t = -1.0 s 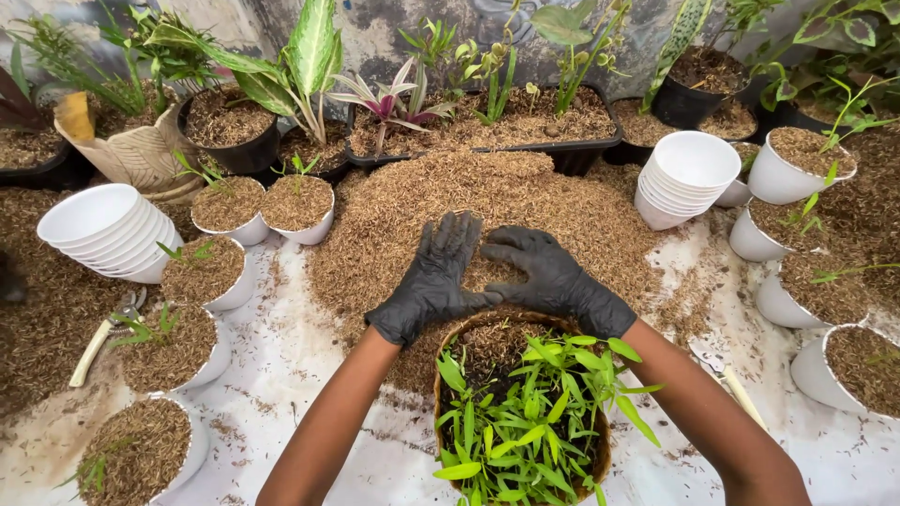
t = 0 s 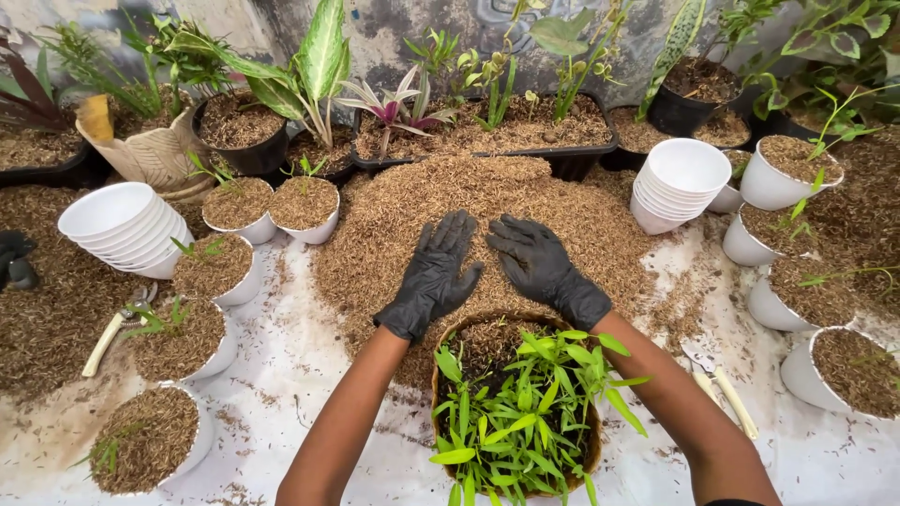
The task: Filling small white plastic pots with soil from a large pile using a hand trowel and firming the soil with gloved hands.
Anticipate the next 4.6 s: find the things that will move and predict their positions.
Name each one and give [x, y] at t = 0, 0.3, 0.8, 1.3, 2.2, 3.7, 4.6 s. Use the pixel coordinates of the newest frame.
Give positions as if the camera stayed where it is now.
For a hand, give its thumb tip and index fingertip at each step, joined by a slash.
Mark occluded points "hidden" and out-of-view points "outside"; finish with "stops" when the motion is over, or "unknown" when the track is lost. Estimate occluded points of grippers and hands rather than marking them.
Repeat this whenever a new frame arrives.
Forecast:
left hand: [483, 267]/[476, 218] [479, 267]/[475, 220] [474, 269]/[481, 235] [481, 264]/[491, 230] [473, 259]/[477, 236] stops
right hand: [499, 256]/[487, 242] [514, 250]/[499, 244] [503, 254]/[493, 241] [506, 250]/[494, 236] [503, 244]/[496, 222] [678, 197]/[675, 192] [679, 204]/[678, 192]

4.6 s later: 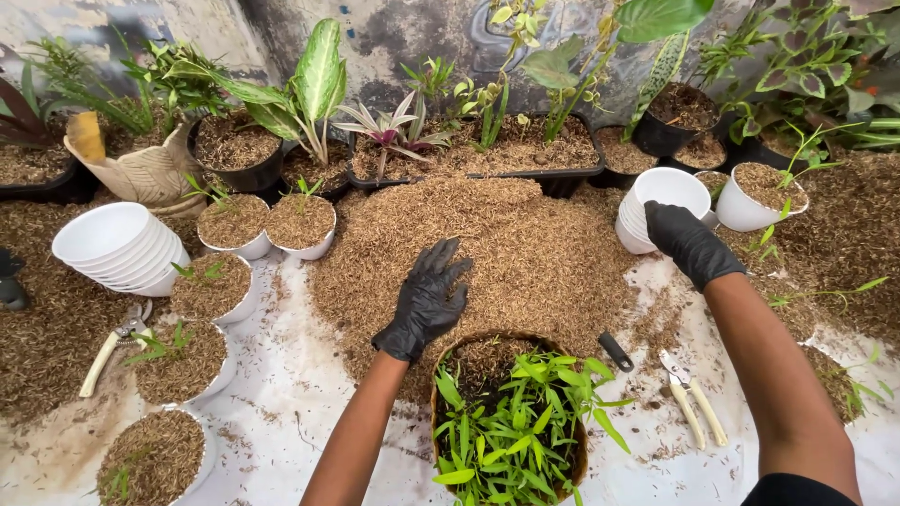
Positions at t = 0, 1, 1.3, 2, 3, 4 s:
small white plastic pot: [669, 197] [508, 215] [498, 243] [490, 250] [489, 254] [493, 266]
left hand: [464, 288]/[472, 259] [471, 279]/[447, 232] [496, 289]/[461, 209] [501, 290]/[475, 237] [486, 277]/[473, 248] [467, 295]/[480, 279]
right hand: [659, 228]/[658, 215] [521, 258]/[517, 249] [514, 281]/[505, 276] [507, 276]/[510, 272] [503, 281]/[501, 276] [523, 295]/[513, 286]

